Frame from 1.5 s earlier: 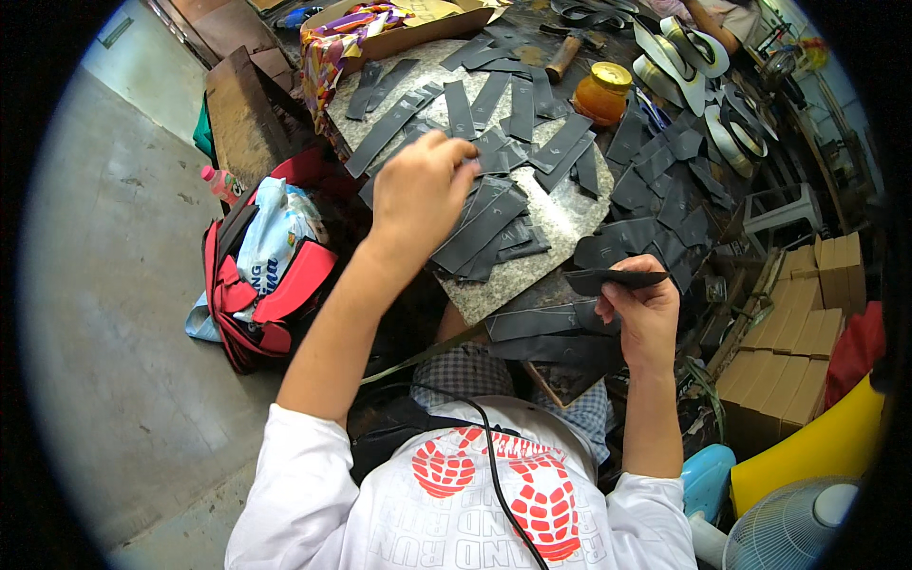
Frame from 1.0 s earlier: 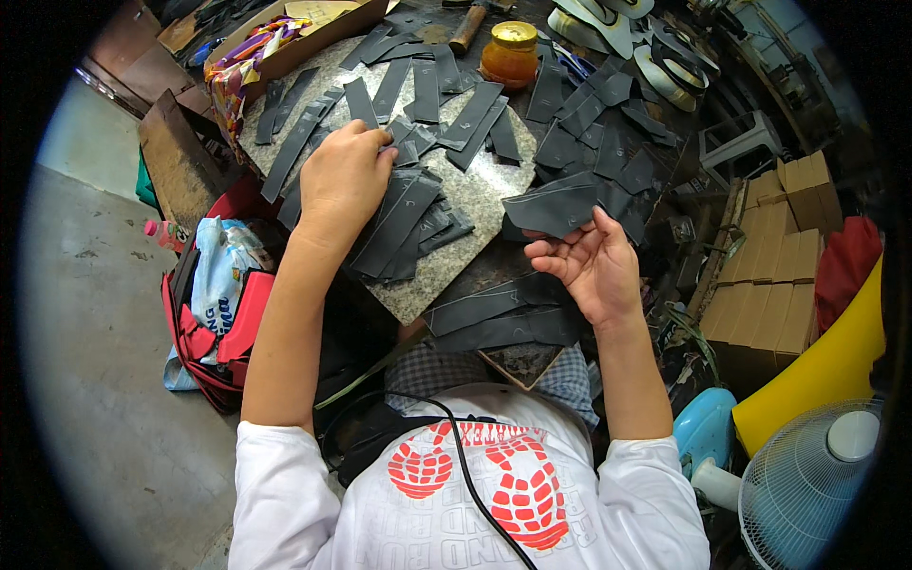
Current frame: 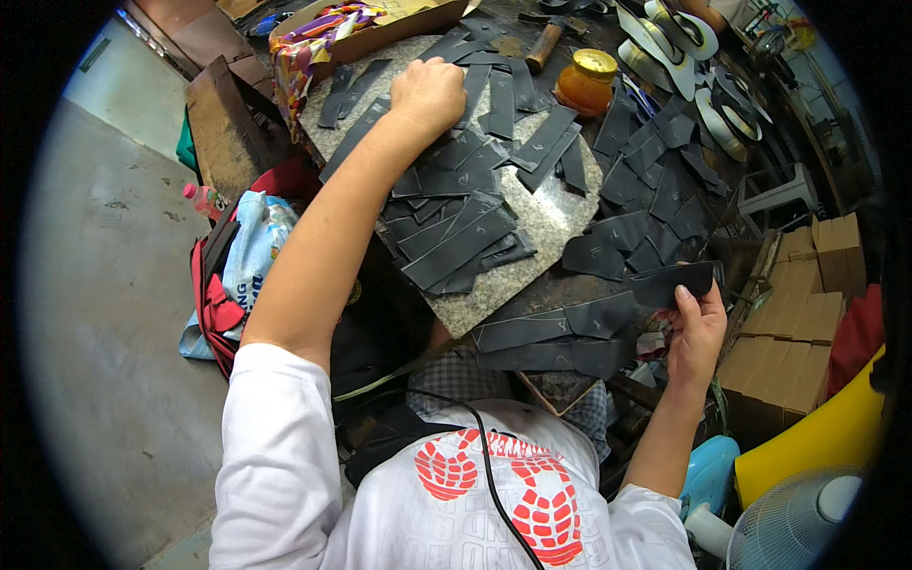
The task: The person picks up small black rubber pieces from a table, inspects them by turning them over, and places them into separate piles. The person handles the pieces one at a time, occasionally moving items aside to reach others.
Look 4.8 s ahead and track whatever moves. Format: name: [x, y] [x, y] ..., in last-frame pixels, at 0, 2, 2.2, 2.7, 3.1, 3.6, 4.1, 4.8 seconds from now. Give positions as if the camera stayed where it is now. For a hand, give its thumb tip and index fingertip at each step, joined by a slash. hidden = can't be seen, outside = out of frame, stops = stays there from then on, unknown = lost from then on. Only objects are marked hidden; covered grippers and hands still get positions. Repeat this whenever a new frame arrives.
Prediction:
wide black rubber piece: hidden hidden hidden hidden [694, 176] [698, 178] [713, 180] [600, 185]
curved black rubber strip: hidden hidden hidden hidden [459, 150] [467, 147] [483, 131] [492, 161]
left hand: [457, 90]/[454, 84] [535, 343]/[551, 327] [534, 344]/[554, 325] [541, 344]/[550, 326] [514, 260]/[508, 239] [459, 161]/[438, 150] [462, 144]/[459, 139] [467, 104]/[454, 94]
right hand: [682, 286]/[683, 271] [668, 283]/[691, 258] [683, 263]/[699, 242] [701, 172]/[704, 164] [705, 185]/[705, 184] [699, 180]/[715, 179] [724, 179]/[729, 174] [618, 189]/[610, 174]

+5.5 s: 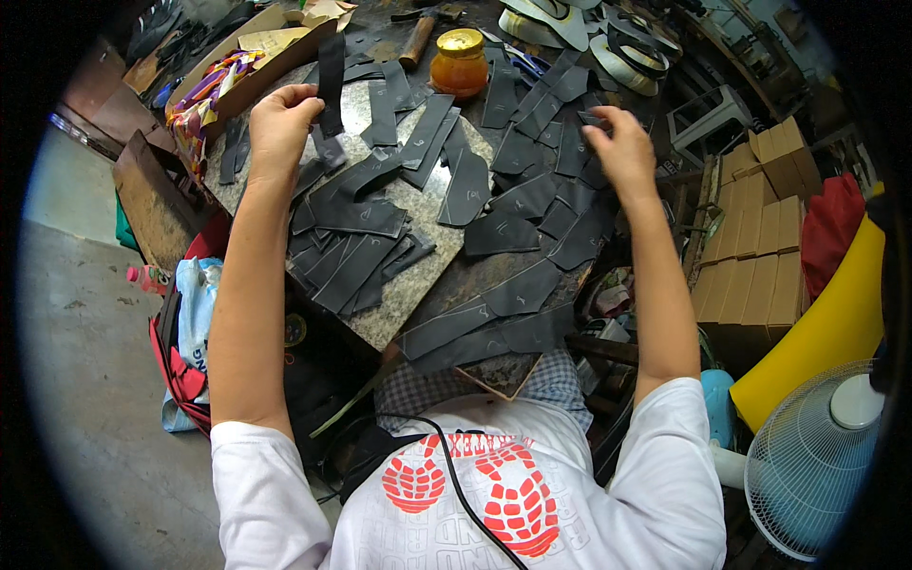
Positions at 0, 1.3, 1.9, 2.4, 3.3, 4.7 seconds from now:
black rubber strip: [331, 83] hidden hidden [440, 325] [426, 353] [413, 389]
wide black rubber piece: hidden [623, 138] [628, 136] [631, 134] [489, 290] [466, 305]
left hand: [320, 100]/[319, 93] [392, 292]/[402, 257] [383, 287]/[394, 266] [442, 295]/[447, 257] [442, 324]/[440, 292] [446, 338]/[456, 318]
right hand: [583, 132]/[592, 112] [626, 155]/[626, 133] [630, 144]/[606, 119] [647, 144]/[650, 107] [493, 292]/[492, 261] [473, 306]/[477, 286]

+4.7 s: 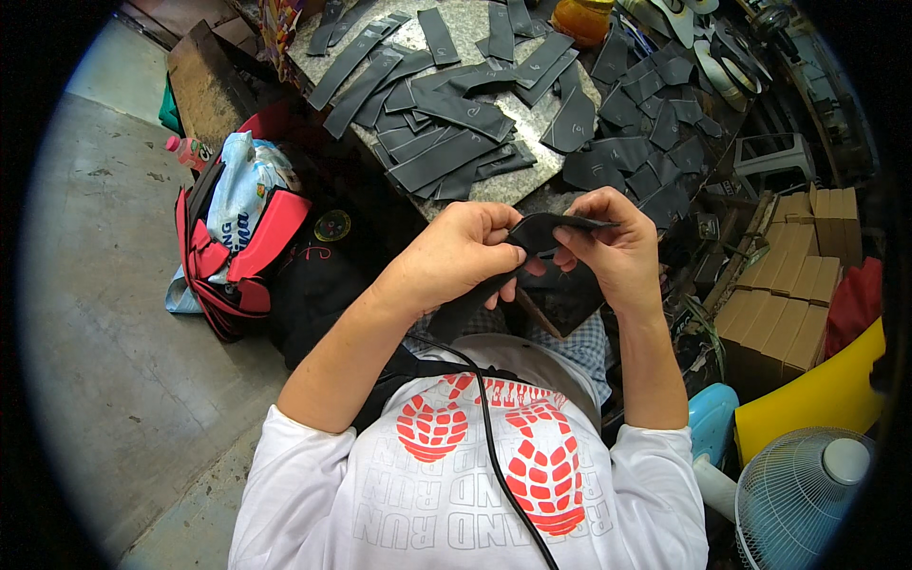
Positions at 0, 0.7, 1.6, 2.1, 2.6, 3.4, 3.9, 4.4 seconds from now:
black rubber strip: [470, 302] [481, 283] [476, 295] [477, 294] [524, 275] [526, 303] [545, 298] [532, 282]
wide black rubber piece: [553, 228] [583, 222] [571, 227] [564, 229] [587, 217] [590, 229] [626, 226] [605, 224]
left hand: [525, 255]/[535, 240] [516, 247]/[520, 221] [521, 256]/[523, 193] [521, 255]/[525, 195] [535, 249]/[540, 194] [538, 281]/[544, 219] [500, 334]/[520, 279] [467, 297]/[478, 256]
right hand: [557, 232]/[567, 213] [575, 227]/[589, 207] unknown

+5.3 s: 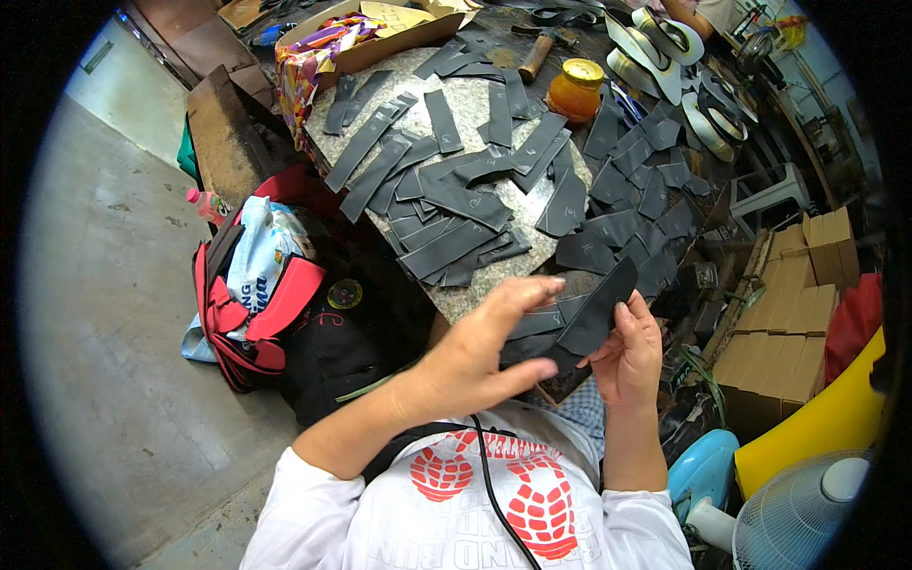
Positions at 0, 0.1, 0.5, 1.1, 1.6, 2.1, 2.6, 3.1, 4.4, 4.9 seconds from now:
black rubber strip: [539, 356] [543, 361] [538, 354] [531, 365] [536, 359] [550, 378] [546, 376] hidden hidden hidden
wide black rubber piece: [598, 306] [608, 309] [616, 308] [609, 328] [616, 335] [615, 333] [618, 332] [559, 374] [534, 392] [535, 391]
black rubber strip: [470, 202] [470, 202] [470, 202] [470, 202] [470, 202] [479, 207] [509, 245] [506, 299] [515, 296] [516, 299]
left hand: [544, 361]/[556, 284] [545, 379]/[559, 305] [515, 379]/[532, 333] [485, 381]/[504, 343] [478, 320]/[483, 303] [444, 211]/[458, 196] [480, 239]/[495, 231] [500, 327]/[518, 303] [509, 323]/[526, 295] [516, 333]/[527, 294]
right hand: [623, 303]/[607, 291] [630, 306]/[615, 293] [634, 308]/[624, 298] [638, 322]/[622, 318] [640, 321]/[630, 312] [636, 321]/[632, 309] [631, 326]/[630, 310] [569, 355]/[581, 337] [541, 363]/[561, 349] [541, 364]/[561, 348]

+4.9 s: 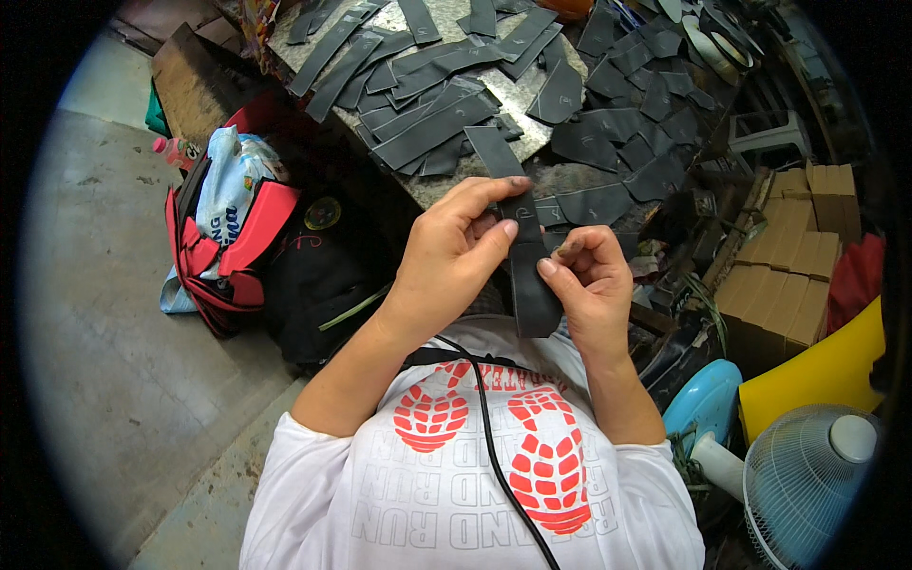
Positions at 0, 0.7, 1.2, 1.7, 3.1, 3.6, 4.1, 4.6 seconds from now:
wide black rubber piece: [536, 296] [522, 302] [509, 321] [558, 268] [669, 44] stops
black rubber strip: [509, 188] [527, 213] [557, 221] [611, 201] hidden hidden hidden hidden
wide black rubber piece: hidden hidden hidden hidden [682, 134] [686, 112] [542, 215] [643, 181]
left hand: [511, 228]/[522, 183] [516, 267]/[515, 185] [515, 289]/[528, 227] [528, 295]/[539, 206] [533, 240]/[564, 212] [522, 236]/[547, 206] [519, 230]/[512, 227] [496, 225]/[496, 197]
right hand: [541, 266]/[564, 248] [529, 264]/[531, 261] [526, 285]/[524, 288] [608, 240]/[613, 220] [692, 90]/[700, 95] [692, 118]/[717, 93] [559, 216]/[561, 189] [660, 191]/[668, 180]

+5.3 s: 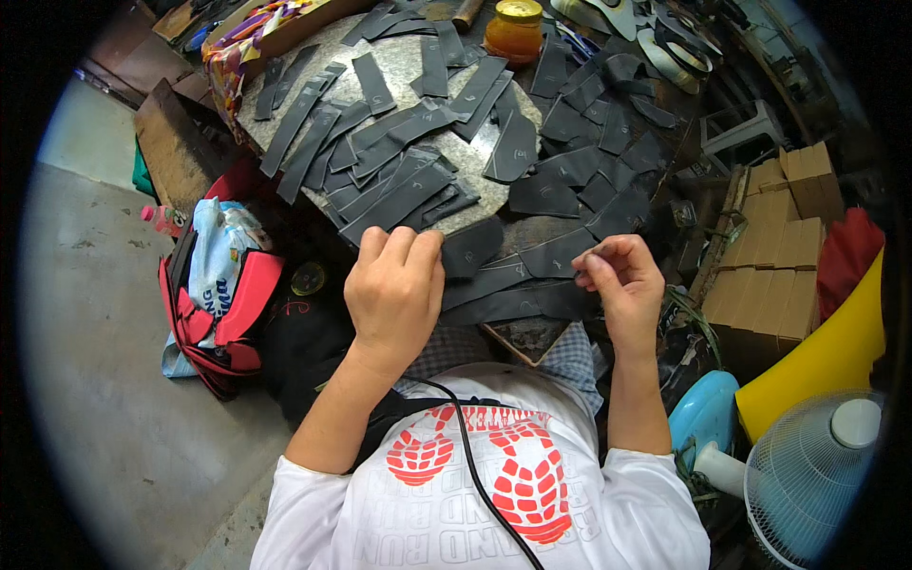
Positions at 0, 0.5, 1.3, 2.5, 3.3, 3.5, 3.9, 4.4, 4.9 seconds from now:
wide black rubber piece: [470, 247] [456, 236] [450, 242] stops
long black rubber strip: [306, 154] [306, 154] [306, 154] [306, 154] [324, 125] [320, 123] [298, 104] [317, 119] [328, 126]
left hand: [429, 253]/[437, 240] [435, 260]/[442, 244] [513, 321]/[533, 294] [489, 313]/[496, 290] [318, 157]/[321, 146] [306, 143]/[309, 132] [285, 119]/[288, 110] [303, 138]/[303, 126] [323, 143]/[310, 136]
right hand: [589, 257]/[596, 250] [607, 275]/[616, 265] [610, 218]/[617, 191] [494, 140]/[485, 100] [509, 197]/[499, 170] [541, 214]/[532, 184] [572, 217]/[562, 191] [352, 160]/[338, 127] [354, 174]/[347, 140]

